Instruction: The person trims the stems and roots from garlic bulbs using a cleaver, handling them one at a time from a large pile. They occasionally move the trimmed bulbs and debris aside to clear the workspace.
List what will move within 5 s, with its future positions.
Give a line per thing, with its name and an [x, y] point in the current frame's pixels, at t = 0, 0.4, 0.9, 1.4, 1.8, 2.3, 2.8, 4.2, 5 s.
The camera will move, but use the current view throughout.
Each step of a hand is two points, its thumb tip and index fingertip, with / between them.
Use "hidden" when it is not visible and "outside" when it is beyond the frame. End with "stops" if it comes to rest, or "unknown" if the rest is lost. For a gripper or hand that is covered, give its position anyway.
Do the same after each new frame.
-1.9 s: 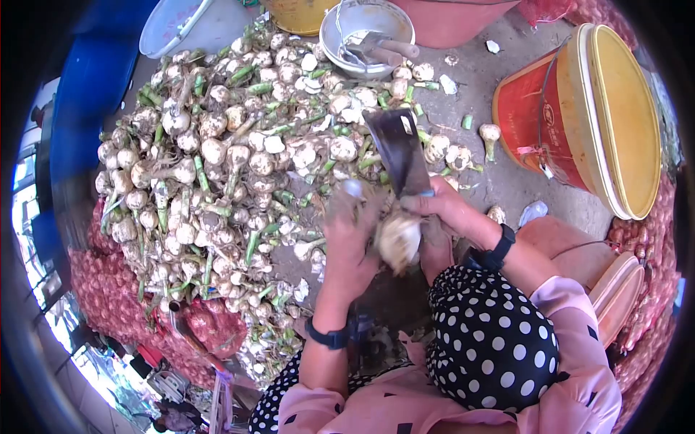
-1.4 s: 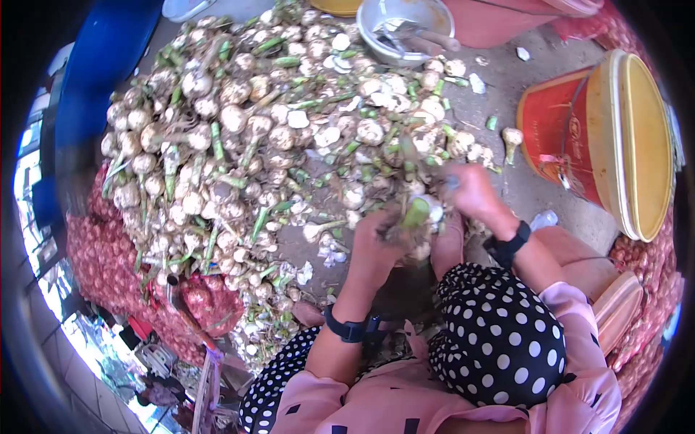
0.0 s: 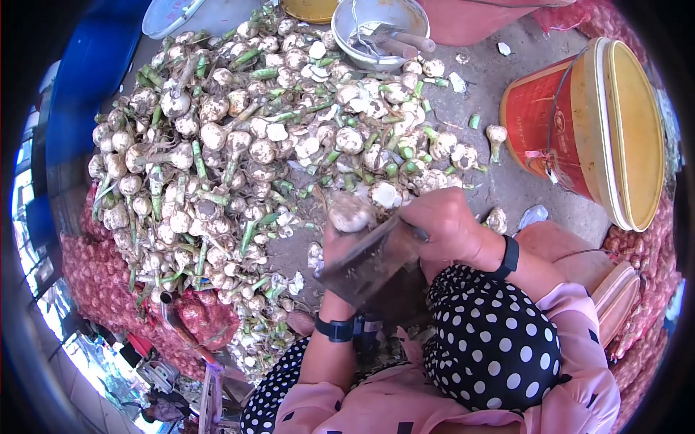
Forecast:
steel cleaver: [371, 264] [373, 252] [426, 160] [358, 259] [402, 193] [441, 141] [357, 243] [399, 184] [425, 163]
garlic bulb: [350, 212] [371, 222] hidden hidden hidden hidden hidden hidden hidden
garlic bulb: hidden hidden [315, 252] [358, 235] [389, 247] hidden hidden hidden hidden
garlic bulb: hidden hidden hidden hidden hidden hidden [349, 264] [379, 257] hidden
left hand: [375, 227]/[369, 206] [381, 242]/[369, 215] [323, 253]/[303, 252] [363, 245]/[349, 224] [400, 259]/[380, 220] [256, 294]/[246, 305] [332, 255]/[337, 246] [364, 251]/[359, 229] [330, 238]/[314, 244]
right hand: [416, 243]/[409, 227] [420, 219]/[418, 207] [429, 187]/[426, 181] [402, 235]/[406, 229] [430, 199]/[427, 192] [436, 176]/[435, 172] [390, 232]/[392, 227] [430, 202]/[427, 192] [426, 187]/[426, 181]

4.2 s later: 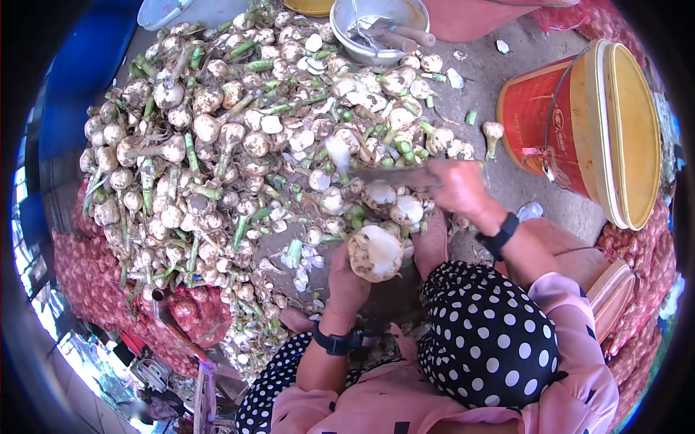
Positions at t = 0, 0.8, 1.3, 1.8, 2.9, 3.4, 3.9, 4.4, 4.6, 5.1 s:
steel cleaver: [396, 178] [422, 157] [352, 260] [416, 141] [410, 169] [411, 166] [415, 173] [381, 217] [358, 255] [364, 265]
garlic bulb: hidden [313, 235] [351, 227] [410, 216] hidden hidden hidden hidden hidden hidden
small garlic bulb: hidden hidden hidden hidden [265, 265] [262, 197] hidden hidden hidden hidden
garlic bulb: hidden hidden hidden hidden hidden hidden hidden [307, 215] [347, 227] [360, 226]
left hand: [360, 246]/[355, 223] [323, 233]/[307, 239] [359, 246]/[335, 225] [378, 221]/[368, 184] [274, 268]/[263, 271] [268, 207]/[263, 198] [270, 230]/[273, 231] [315, 222]/[306, 214] [355, 242]/[335, 222] [378, 242]/[359, 216]
right hand: [428, 197]/[425, 187] [424, 182]/[423, 176] [400, 234]/[401, 225] [414, 194]/[408, 191] [412, 196]/[412, 193] [417, 195]/[420, 189] [423, 198]/[423, 192] [412, 216]/[412, 209] [403, 230]/[403, 223] [412, 236]/[412, 225]

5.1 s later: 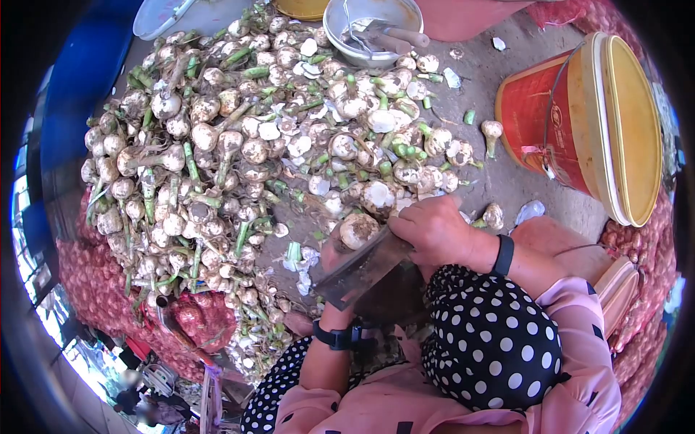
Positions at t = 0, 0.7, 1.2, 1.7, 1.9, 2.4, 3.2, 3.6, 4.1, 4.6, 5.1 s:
steel cleaver: [363, 269] [371, 224] [438, 130] [369, 228] [353, 249] [367, 285] [389, 177] [419, 150] [402, 158] [411, 170] [413, 164]
garlic bulb: [358, 230] [367, 243] hidden hidden hidden hidden hidden hidden hidden hidden hidden
garlic bulb: hidden hidden hidden [307, 265] [314, 256] [345, 217] [370, 263] hidden hidden hidden hidden
left hand: [376, 246]/[357, 220] [364, 230]/[368, 213] [270, 293]/[259, 295] [307, 262]/[303, 257] [360, 253]/[351, 239] [367, 229]/[364, 206] [357, 256]/[356, 227] [283, 289]/[274, 277] [264, 274]/[274, 260] [118, 113]/[141, 89] [255, 291]/[254, 294]
right hand: [411, 240]/[410, 229] [394, 226]/[396, 217] [426, 180]/[429, 175] [384, 230]/[382, 222] [392, 222]/[390, 215] [393, 240]/[396, 232] [422, 182]/[423, 176] [417, 186]/[416, 180] [405, 197]/[404, 192] [415, 197]/[414, 189] [410, 203]/[409, 198]

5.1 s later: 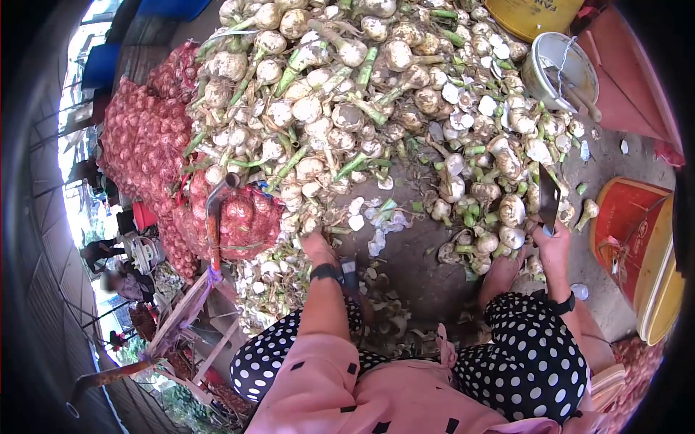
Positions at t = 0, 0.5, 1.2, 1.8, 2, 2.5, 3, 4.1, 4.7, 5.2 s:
steel cleaver: [548, 199] [504, 227] [555, 217] [511, 219] [577, 183] [544, 194] [522, 212] [552, 212] [547, 195] [486, 253]
garlic bulb: hidden [393, 226] [494, 252] [491, 251] hidden hidden hidden hidden hidden hidden
garlic bulb: hidden hidden hidden hidden hidden hidden [481, 248] [511, 266] hidden hidden
garlic bulb: hidden hidden hidden hidden hidden hidden hidden hidden [314, 132] [483, 221]
left hand: [316, 225]/[313, 227] [399, 235]/[383, 214] [489, 246]/[494, 229] [496, 241]/[496, 217] [463, 207]/[453, 176] [316, 223]/[302, 217] [492, 248]/[493, 233] [505, 280]/[521, 245] [318, 136]/[296, 128] [481, 230]/[478, 208]
right hand: [530, 227]/[531, 223] [510, 236]/[509, 224] [552, 224]/[555, 216] [533, 228]/[538, 226] [553, 213]/[554, 211] [526, 221]/[527, 219] [529, 227]/[534, 228] [557, 215]/[556, 209] [539, 221]/[540, 214] [525, 255]/[536, 245]

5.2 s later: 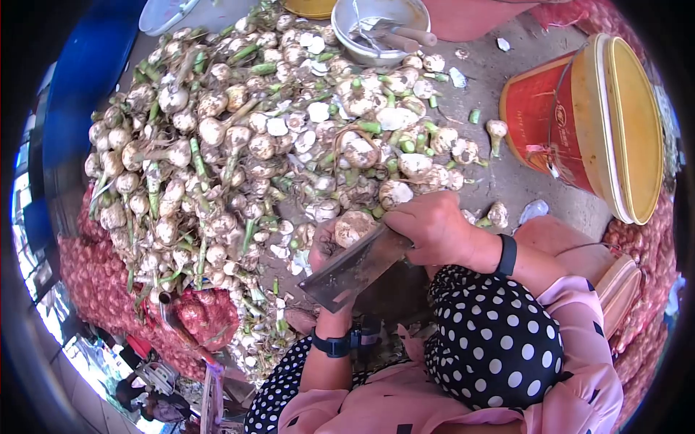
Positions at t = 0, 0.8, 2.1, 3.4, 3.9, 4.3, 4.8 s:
steel cleaver: [354, 268] [390, 215] [406, 209] [421, 147] [360, 237] [372, 229] [355, 269]
garlic bulb: [354, 230] [372, 239] [364, 206] hidden hidden hidden hidden
garlic bulb: hidden hidden hidden [199, 208] [361, 233] [354, 206] [353, 219]
left hand: [353, 241]/[344, 220] [372, 229]/[371, 206] [383, 217]/[367, 188] [220, 206]/[183, 199] [373, 240]/[363, 223] [387, 230]/[359, 188] [359, 235]/[351, 211]
right hand: [406, 242]/[407, 229] [390, 226]/[393, 215] [400, 209]/[401, 201] [428, 179]/[425, 171] [406, 211]/[407, 206] [398, 220]/[394, 205] [410, 240]/[410, 223]

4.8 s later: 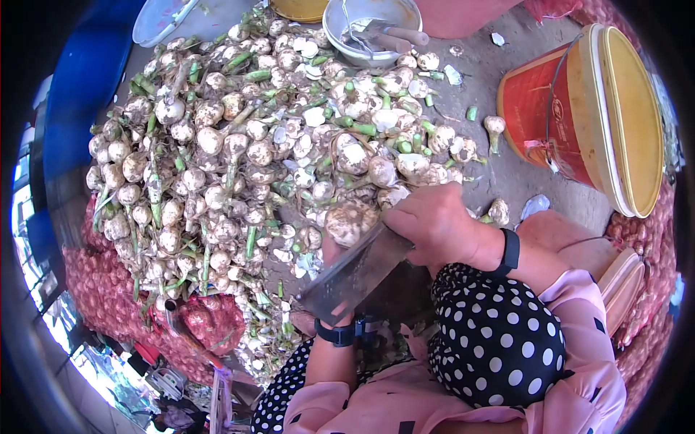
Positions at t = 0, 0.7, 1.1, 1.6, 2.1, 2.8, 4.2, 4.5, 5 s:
steel cleaver: [354, 272] [428, 125] [420, 152] [394, 165] [370, 272] [382, 210] [368, 282] [359, 257] [424, 169]
garlic bulb: [235, 146] [235, 146] [238, 145] [351, 241] [352, 218] [377, 251] hidden hidden hidden
garlic bulb: hidden hidden hidden hidden hidden hidden [350, 198] [364, 208] [387, 254]
left hand: [357, 239]/[349, 215] [319, 225]/[267, 195] [241, 237]/[234, 227] [358, 254]/[353, 217] [371, 219]/[368, 191] [384, 262]/[381, 228] [359, 218]/[371, 201] [376, 227]/[362, 198] [393, 261]/[378, 214]
right hand: [408, 242]/[407, 225] [429, 166]/[430, 160] [422, 183]/[420, 176] [405, 200]/[405, 191] [416, 241]/[407, 222] [423, 203]/[422, 191] [401, 228]/[402, 218] [413, 231]/[414, 216] [435, 179]/[436, 172]

